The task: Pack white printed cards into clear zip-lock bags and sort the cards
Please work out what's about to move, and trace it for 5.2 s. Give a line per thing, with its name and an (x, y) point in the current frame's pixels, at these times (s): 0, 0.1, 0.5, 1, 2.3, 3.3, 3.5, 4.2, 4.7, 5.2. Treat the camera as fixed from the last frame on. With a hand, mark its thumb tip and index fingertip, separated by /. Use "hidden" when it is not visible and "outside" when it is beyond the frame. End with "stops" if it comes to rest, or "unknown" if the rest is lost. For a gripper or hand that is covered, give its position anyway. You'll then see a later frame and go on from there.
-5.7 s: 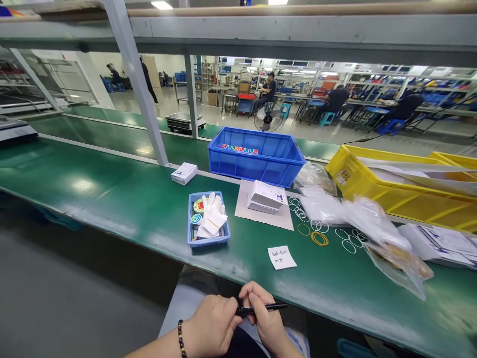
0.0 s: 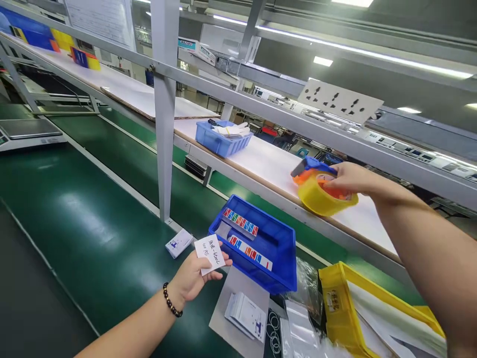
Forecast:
handwritten white paper label: (209, 254) (209, 266) (210, 332) (238, 355) outside outside outside (216, 304) (236, 288) (275, 298)
blue and orange tape dispenser with yellow tape: (323, 189) (315, 220) outside outside outside outside outside (288, 342) (384, 225) (374, 209)
left hand: (216, 261)/(220, 242) (213, 260)/(221, 247) (213, 303)/(227, 315) (238, 324)/(238, 347) (246, 335)/outside outside outside (221, 299)/(213, 319) (244, 283)/(239, 277) (283, 297)/(273, 290)

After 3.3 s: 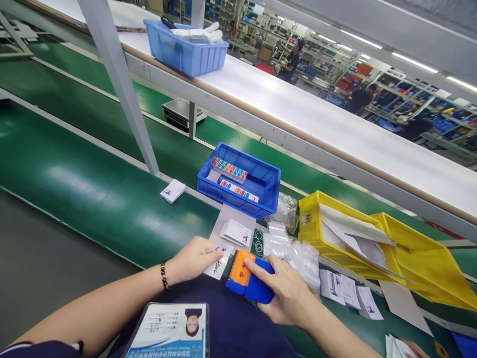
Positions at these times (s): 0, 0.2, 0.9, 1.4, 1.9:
handwritten white paper label: (218, 262) (212, 256) (203, 218) (218, 204) (252, 208)
blue and orange tape dispenser with yellow tape: (250, 277) (253, 282) (264, 238) (358, 129) (353, 119)
left hand: (226, 253)/(212, 265) (220, 248)/(207, 259) (207, 214)/(202, 228) (223, 199)/(221, 198) (257, 205)/(251, 205)
right hand: (260, 291)/(242, 260) (262, 292)/(244, 261) (271, 250)/(263, 226) (385, 108)/(372, 109) (372, 160)/(362, 162)

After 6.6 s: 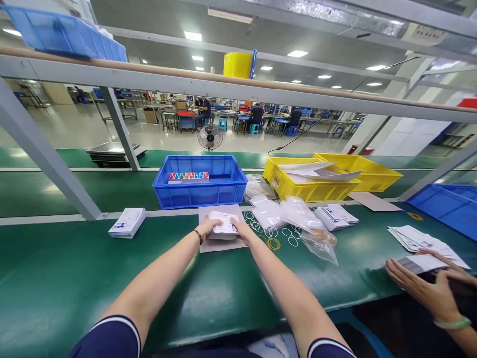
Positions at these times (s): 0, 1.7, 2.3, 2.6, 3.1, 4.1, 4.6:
thick stack of white printed cards with blue edges: (223, 226) (233, 277) (236, 269) stops
left hand: (224, 221)/(216, 217) (236, 289)/(217, 251) (246, 299)/(215, 252) (243, 298)/(216, 250) (229, 278)/(221, 253) (229, 279)/(212, 248) (232, 277)/(213, 247)

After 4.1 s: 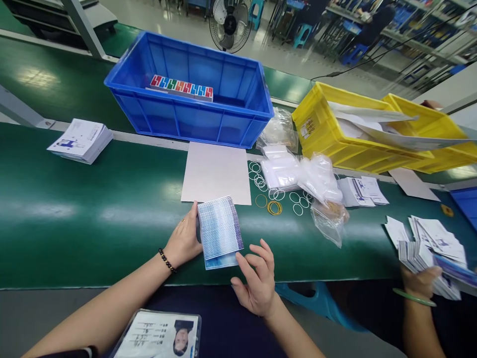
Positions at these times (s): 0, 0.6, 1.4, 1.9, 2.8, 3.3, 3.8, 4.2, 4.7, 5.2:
right hand: (236, 277)/(235, 253) (235, 270)/(232, 250) (236, 268)/(231, 254) (236, 269)/(232, 260) (233, 266)/(231, 255) (229, 267)/(232, 242) (230, 266)/(232, 248) (231, 264)/(230, 249) (227, 263)/(230, 236) (228, 262)/(231, 238)

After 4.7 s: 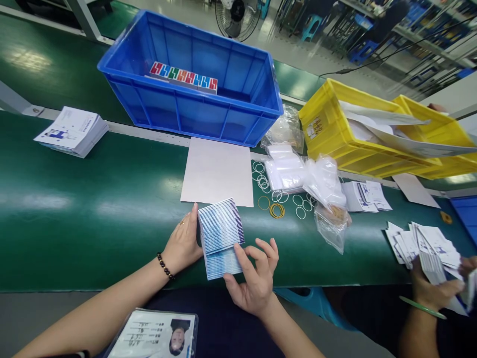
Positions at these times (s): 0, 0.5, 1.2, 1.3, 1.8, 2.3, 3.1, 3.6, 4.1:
right hand: (229, 272)/(233, 244) (230, 271)/(234, 245) (243, 272)/(239, 268) (242, 273)/(238, 268) (244, 274)/(239, 268) (245, 272)/(240, 274) (241, 268)/(238, 260) (243, 271)/(238, 264) (243, 273)/(237, 269)

